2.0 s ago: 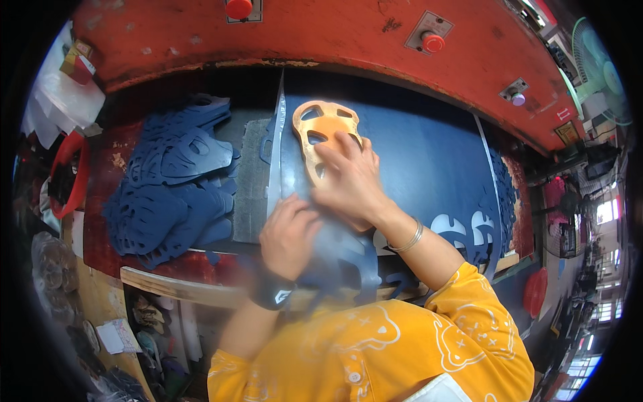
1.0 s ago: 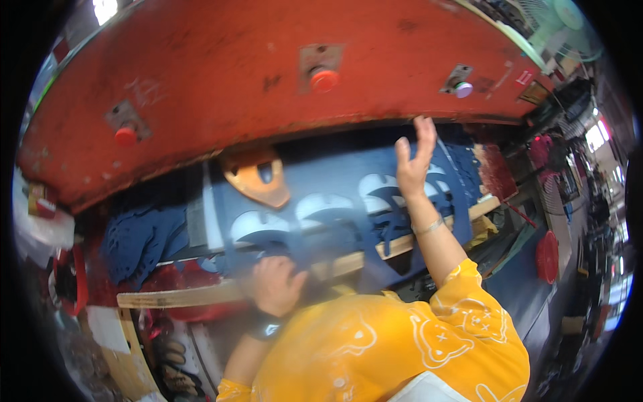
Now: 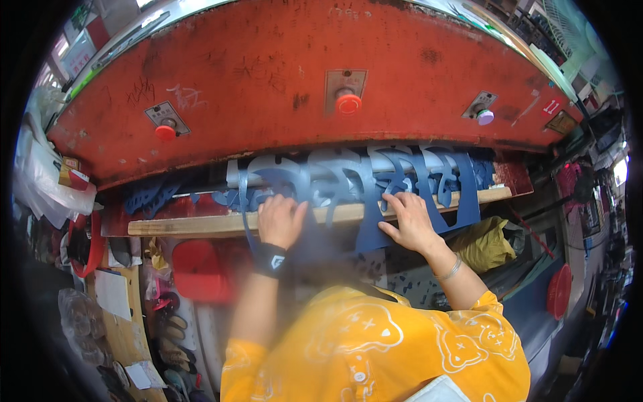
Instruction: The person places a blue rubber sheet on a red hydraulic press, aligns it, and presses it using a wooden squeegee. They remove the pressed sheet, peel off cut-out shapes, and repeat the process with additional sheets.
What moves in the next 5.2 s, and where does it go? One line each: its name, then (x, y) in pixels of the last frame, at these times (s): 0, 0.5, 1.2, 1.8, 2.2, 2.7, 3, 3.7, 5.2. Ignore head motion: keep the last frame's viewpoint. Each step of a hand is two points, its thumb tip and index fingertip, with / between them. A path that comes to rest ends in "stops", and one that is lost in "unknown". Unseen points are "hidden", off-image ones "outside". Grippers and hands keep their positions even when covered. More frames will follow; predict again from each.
orange cutting die: (281, 172) (281, 172) (279, 223) (345, 209) (343, 204) (344, 160) (344, 160) (344, 160) (414, 204)
blue rubber sheet: (352, 183) (343, 205) (341, 263) (341, 263) (341, 263) (367, 204) (371, 190) (388, 192) (382, 241)
wood-edged sliding press table: (321, 211) (322, 248) (313, 310) (313, 310) (313, 310) (351, 256) (350, 232) (368, 225) (370, 319)
left hand: (305, 205)/(294, 211) (310, 252)/(300, 256) (279, 263)/(251, 234) (308, 268)/(279, 240) (298, 261)/(282, 231) (341, 259)/(333, 259) (338, 221)/(325, 226) (334, 217)/(321, 227) (373, 268)/(363, 236)
right hand: (384, 225)/(386, 196) (395, 250)/(393, 229) (280, 271)/(278, 224) (342, 250)/(340, 212) (347, 239)/(346, 199) (490, 103)/(519, 106) (485, 119)/(509, 117) (402, 241)/(410, 218) (411, 249)/(415, 209)

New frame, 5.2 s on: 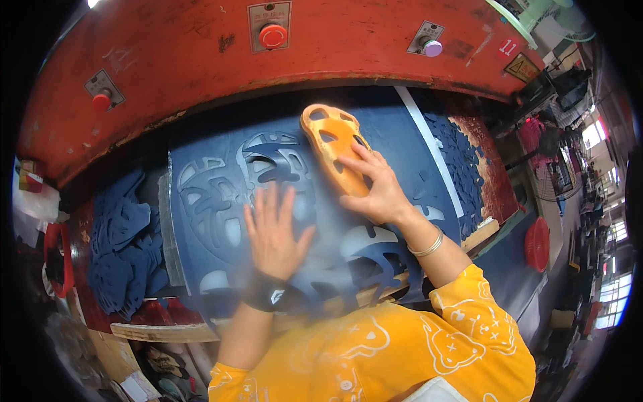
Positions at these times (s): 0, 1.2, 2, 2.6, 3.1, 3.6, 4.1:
orange cutting die: (340, 151) (386, 138) (386, 138) (386, 138) (313, 95) (339, 90) (369, 97)
blue rubber sheet: (311, 196) (388, 187) (332, 185) (330, 185) (316, 94) stops
wood-edged sliding press table: (316, 286) (392, 243) (336, 214) (340, 227) (336, 155) stops
left hand: (309, 228)/(289, 193) (369, 257)/(362, 259) (276, 220)/(267, 220) (289, 234)/(278, 243) (307, 110)/(286, 89) (342, 153)/(309, 121) (342, 162)/(328, 132)
right hand: (346, 200)/(341, 155) (492, 99)/(499, 87) (386, 198)/(388, 191) (396, 212)/(396, 208) (307, 145)/(310, 104) (346, 104)/(340, 94) (373, 133)/(369, 108)

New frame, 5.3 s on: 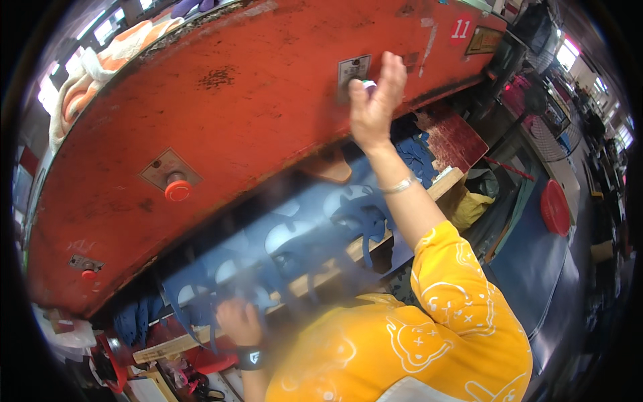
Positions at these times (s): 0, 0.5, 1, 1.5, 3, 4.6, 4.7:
orange cutting die: (329, 167) (329, 167) (329, 167) (329, 167) (440, 214) (427, 200) (427, 200)
blue rubber sheet: (286, 236) (302, 242) (294, 205) (304, 206) (321, 253) stops
wood-edged sliding press table: (306, 276) (306, 270) (321, 206) (331, 225) (336, 301) stops
left hand: (247, 303)/(244, 303) (247, 297)/(244, 299) (215, 260)/(210, 261) (230, 278)/(222, 279) (341, 243)/(323, 203) (317, 194)/(317, 179) (311, 190)/(309, 175)
right hand: (348, 82)/(389, 52) (405, 190)/(406, 182) (352, 185)/(356, 177) (363, 217)/(370, 198) (446, 212)/(422, 196) (345, 224)/(344, 205) (352, 221)/(347, 204)

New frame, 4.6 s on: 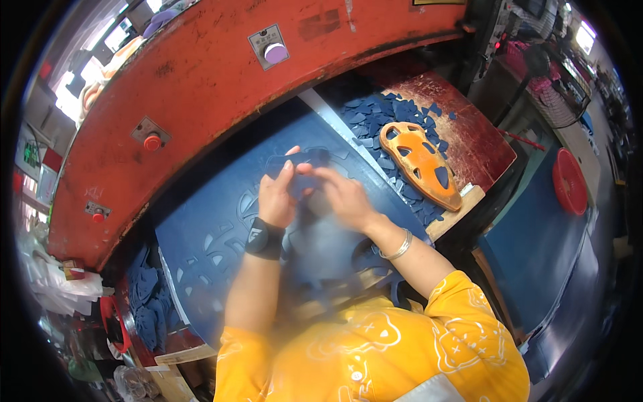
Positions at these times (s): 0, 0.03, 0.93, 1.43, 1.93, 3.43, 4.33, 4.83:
blue rubber sheet: (291, 221) (291, 221) (285, 220) (288, 216) (278, 227) (269, 229) (240, 247) (245, 247)
bunch of blue rubber cut-outs: (306, 176) (304, 175) (222, 95) (268, 124) (238, 168) (142, 170) (202, 234) (110, 225)
left hand: (284, 159)/(290, 147) (277, 155)/(282, 143) (191, 93)/(191, 68) (254, 120)/(252, 101) (268, 203)/(273, 174) (105, 180)/(110, 160) (166, 236)/(175, 219) (103, 232)/(95, 209)
right hand: (316, 189)/(314, 169) (324, 186)/(318, 168) (331, 157)/(337, 135) (331, 134)/(340, 132) (347, 187)/(345, 164) (304, 219)/(294, 217) (257, 256)/(242, 243) (259, 269)/(253, 266)

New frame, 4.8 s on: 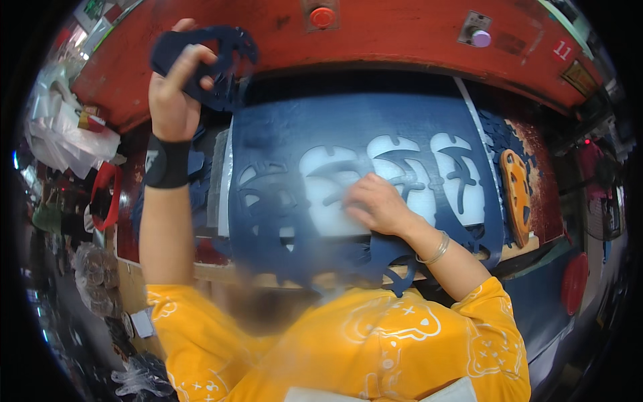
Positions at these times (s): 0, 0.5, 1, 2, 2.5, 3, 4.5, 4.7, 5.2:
orange cutting die: (515, 196) (515, 196) (515, 196) (515, 196) (515, 196) (515, 196) (542, 267) (563, 309) (376, 110)
blue rubber sheet: (362, 181) (354, 180) (357, 174) (344, 182) (337, 173) (354, 169) (386, 164) (383, 164) (344, 166)
bunch of blue rubber cut-outs: (209, 65) (261, 198) (230, 160) (127, 136) (149, 149) hidden hidden hidden hidden
left hand: (194, 68)/(199, 37) (278, 267)/(301, 238) (227, 156)/(227, 130) (91, 113)/(105, 91) (152, 132)/(141, 118) (288, 159)/(278, 131) (278, 188)/(272, 158) (283, 185)/(276, 157) (302, 191)/(290, 159)
right hand: (353, 210)/(350, 205) (354, 211)/(352, 205) (247, 201)/(253, 173) (335, 198)/(331, 193) (356, 206)/(353, 192) (447, 182)/(459, 156) (518, 311)/(533, 253) (497, 321)/(550, 258) (372, 149)/(385, 112)

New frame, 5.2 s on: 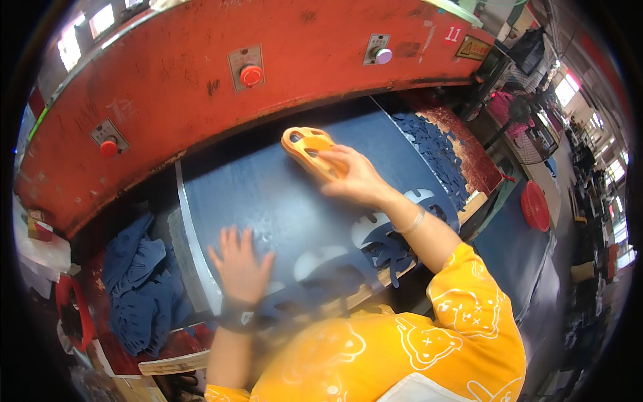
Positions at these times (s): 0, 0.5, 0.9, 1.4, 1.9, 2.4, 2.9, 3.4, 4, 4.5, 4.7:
orange cutting die: (316, 156) (267, 176) (268, 171) (268, 183) (234, 209) (232, 210) (237, 217) (220, 203) hidden hidden hidden
blue rubber sheet: (311, 216) (312, 221) (303, 231) (295, 219) (300, 227) (295, 219) (288, 213) (290, 205) (281, 181) (285, 183) (285, 184)
wood-edged sliding press table: (327, 281) (327, 281) (327, 281) (327, 281) (327, 281) (327, 281) (300, 296) (305, 283) (278, 229) (280, 225) (283, 228)
left hand: (275, 253)/(252, 228) (307, 289)/(310, 265) (247, 269)/(234, 245) (250, 278)/(239, 265) (248, 277)/(237, 270) (250, 277)/(238, 270) (246, 281)/(235, 272) (270, 288)/(256, 281) (240, 223)/(233, 226) (236, 220)/(231, 226) (240, 230)/(234, 234)
right hand: (327, 191)/(325, 154) (281, 208)/(273, 175) (270, 205)/(266, 172) (276, 218)/(262, 183) (237, 246)/(225, 216) (240, 251)/(226, 221) (267, 243)/(258, 201) (343, 143)/(355, 120) (356, 126)/(362, 112) (327, 212)/(323, 184) (332, 220)/(332, 197)

